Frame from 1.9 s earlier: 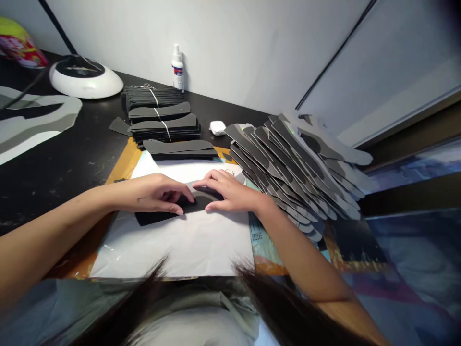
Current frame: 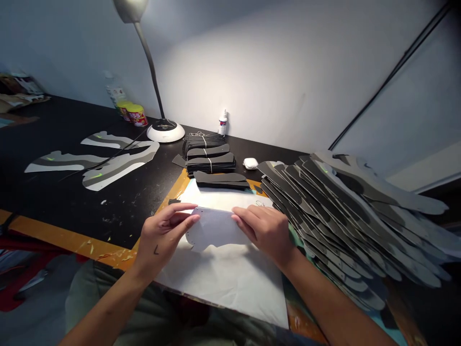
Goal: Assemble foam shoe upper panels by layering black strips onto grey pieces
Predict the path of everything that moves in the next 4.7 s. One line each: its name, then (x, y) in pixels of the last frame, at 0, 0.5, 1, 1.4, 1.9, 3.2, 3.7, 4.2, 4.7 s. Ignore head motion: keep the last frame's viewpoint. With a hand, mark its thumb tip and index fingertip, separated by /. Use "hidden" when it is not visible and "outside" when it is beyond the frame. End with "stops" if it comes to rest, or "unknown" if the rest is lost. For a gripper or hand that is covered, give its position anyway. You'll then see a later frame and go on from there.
grey shoe panel with green logo: (216, 227) (219, 232) (221, 234) (220, 238) (222, 240) (224, 231) (221, 230) (221, 213) (212, 213)
black foam strip: hidden hidden hidden hidden hidden hidden hidden (218, 216) (210, 228)
left hand: (198, 217)/(195, 208) (201, 217)/(196, 220) (201, 221)/(202, 218) (201, 214)/(199, 226) (209, 227)/(207, 229) (200, 219)/(195, 224) (200, 217)/(195, 219) (188, 221)/(195, 218) (166, 240)/(188, 223)
right hand: (234, 216)/(234, 214) (234, 216)/(238, 223) (236, 216)/(238, 222) (232, 219)/(238, 224) (231, 219)/(236, 225) (268, 190)/(259, 210) (240, 207)/(249, 214) (247, 209)/(253, 210) (235, 225)/(221, 210)

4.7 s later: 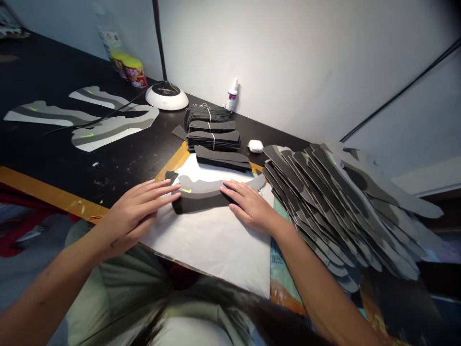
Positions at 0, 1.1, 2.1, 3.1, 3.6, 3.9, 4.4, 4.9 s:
grey shoe panel with green logo: (210, 188) (213, 189) (219, 202) (216, 204) (215, 205) (215, 205) (216, 207) (217, 208)
black foam strip: (205, 203) (207, 201) (210, 220) (211, 221) (211, 223) stops
left hand: (159, 209)/(183, 196) (193, 268)/(195, 208) (192, 227)/(203, 215) (188, 226)/(202, 215) (185, 227)/(203, 217) (177, 236)/(201, 215) (194, 283)/(201, 219) (201, 279)/(202, 221)
right hand: (231, 203)/(218, 188) (208, 231)/(196, 208) (212, 223)/(218, 217) (216, 207)/(232, 221) (216, 213)/(237, 227) (218, 218)/(234, 230) (221, 219)/(234, 229) (222, 220)/(234, 229)

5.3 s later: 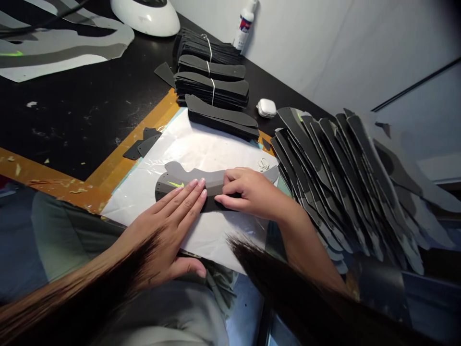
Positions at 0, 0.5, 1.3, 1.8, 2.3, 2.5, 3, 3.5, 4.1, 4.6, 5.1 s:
grey shoe panel with green logo: (212, 181) (212, 180) (211, 179) (216, 179) (216, 180) (217, 179) (219, 180) (219, 179) (221, 180) (222, 180) (221, 170)
black foam strip: (209, 204) (211, 202) (204, 199) (203, 198) (202, 198) (202, 197) (204, 197) (203, 197) (207, 196) (207, 199) (209, 173)
left hand: (209, 277)/(207, 192) (210, 273)/(208, 194) (207, 267)/(219, 207) (212, 272)/(218, 204) (208, 263)/(220, 205) (211, 262)/(222, 203) (212, 263)/(221, 203) (214, 265)/(217, 203) (212, 266)/(220, 203) (175, 214)/(202, 190) (148, 167)/(170, 159)
right hand: (215, 198)/(232, 206) (215, 194)/(240, 201) (214, 190)/(235, 198) (215, 187)/(237, 197) (213, 187)/(233, 198) (215, 187)/(231, 196) (227, 189)/(247, 196) (227, 189)/(247, 197) (232, 194)/(257, 191) (232, 204)/(253, 190) (234, 185)/(228, 166)

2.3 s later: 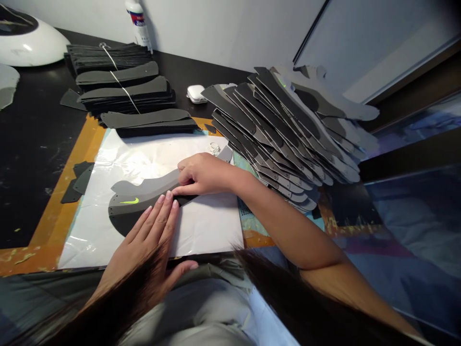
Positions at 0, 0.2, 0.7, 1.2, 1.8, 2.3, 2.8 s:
grey shoe panel with green logo: (164, 185) (164, 184) (167, 183) (167, 183) (169, 183) (167, 183) (145, 177)
black foam strip: (162, 207) (162, 206) (163, 205) (162, 205) (166, 203) (167, 205) (153, 181)
left hand: (195, 260)/(179, 205) (196, 258)/(180, 203) (196, 258)/(180, 203) (198, 259)/(177, 204) (197, 260)/(179, 204) (138, 233)/(153, 200) (80, 205)/(104, 187)
right hand: (172, 192)/(196, 192) (173, 190)/(195, 192) (186, 187)/(208, 185) (187, 188)/(207, 186) (194, 189)/(214, 177) (197, 199)/(210, 178) (182, 182)/(173, 167)

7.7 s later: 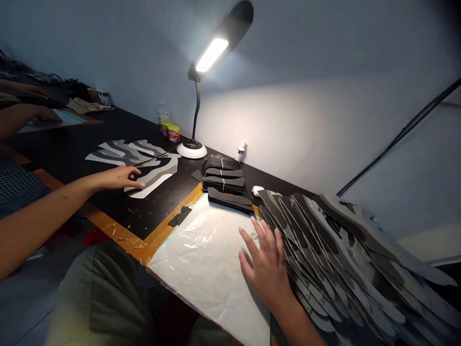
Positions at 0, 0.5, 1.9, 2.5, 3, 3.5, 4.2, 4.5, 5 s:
grey shoe panel with green logo: (153, 178) (163, 177) (203, 247) (201, 247) (199, 251) (207, 262) (217, 241) stops
black foam strip: (230, 197) (230, 197) (230, 197) (230, 197) (230, 197) (230, 197) (230, 204) (226, 214) (211, 247)
grey shoe panel with green logo: (128, 152) (128, 152) (149, 159) (164, 177) (164, 183) stops
grey shoe panel with green logo: (150, 149) (150, 149) (147, 149) (174, 166) (175, 170) stops
grey shoe panel with green logo: (109, 158) (109, 158) (139, 169) (144, 188) (147, 197) stops
left hand: (145, 183)/(139, 174) (148, 179)/(142, 176) (187, 163)/(185, 156) (199, 193)/(197, 182) (175, 250)/(180, 238) (206, 227)/(208, 222) (208, 186)/(213, 183) (192, 209)/(202, 203) (182, 256)/(197, 242)
right hand: (244, 249)/(239, 230) (246, 250)/(239, 235) (246, 249)/(238, 238) (246, 248)/(238, 237) (242, 250)/(232, 236) (240, 250)/(233, 237) (233, 300)/(228, 244) (237, 272)/(233, 239) (221, 252)/(212, 249)

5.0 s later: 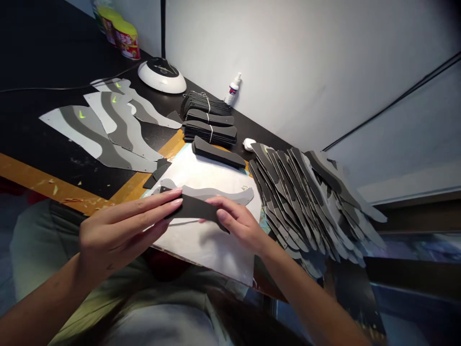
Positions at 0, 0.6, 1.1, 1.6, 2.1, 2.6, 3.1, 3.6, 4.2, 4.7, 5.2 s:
black foam strip: (202, 209) (184, 212) stops
left hand: (163, 218)/(182, 205) (159, 202)/(155, 186) (159, 203)/(155, 177) (159, 202)/(164, 187) (160, 199)/(163, 188) (159, 197)/(161, 194) (158, 197)/(159, 197) (151, 196)/(157, 200) (142, 219)/(148, 207) (147, 234)/(161, 217) (130, 232)/(147, 220)
right hand: (212, 211)/(200, 207) (189, 206)/(192, 208) (188, 206)/(189, 210) (189, 207)/(188, 211) (189, 206)/(188, 210) stops

